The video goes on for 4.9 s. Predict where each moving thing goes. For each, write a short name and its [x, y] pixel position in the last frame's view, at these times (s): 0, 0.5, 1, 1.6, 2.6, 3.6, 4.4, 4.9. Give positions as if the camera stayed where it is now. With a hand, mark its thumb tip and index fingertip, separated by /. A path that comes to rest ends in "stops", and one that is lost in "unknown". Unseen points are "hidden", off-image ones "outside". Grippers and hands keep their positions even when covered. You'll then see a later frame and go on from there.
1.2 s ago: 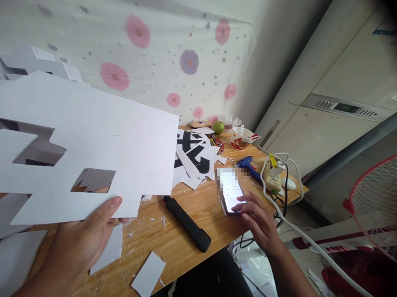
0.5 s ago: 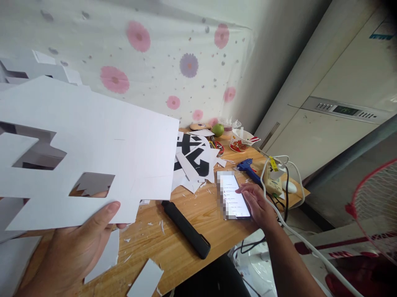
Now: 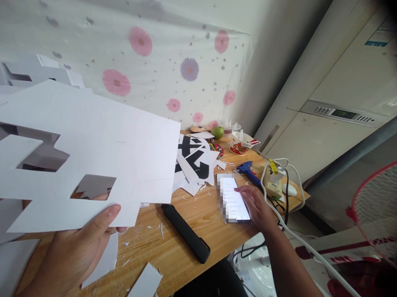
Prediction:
right hand: [244, 194]/[239, 194] [244, 195]/[239, 199] [244, 194]/[239, 198] [243, 194]/[239, 197] [251, 205]/[245, 205] [245, 209]/[239, 210] [247, 208]/[240, 209] [250, 207]/[244, 207]

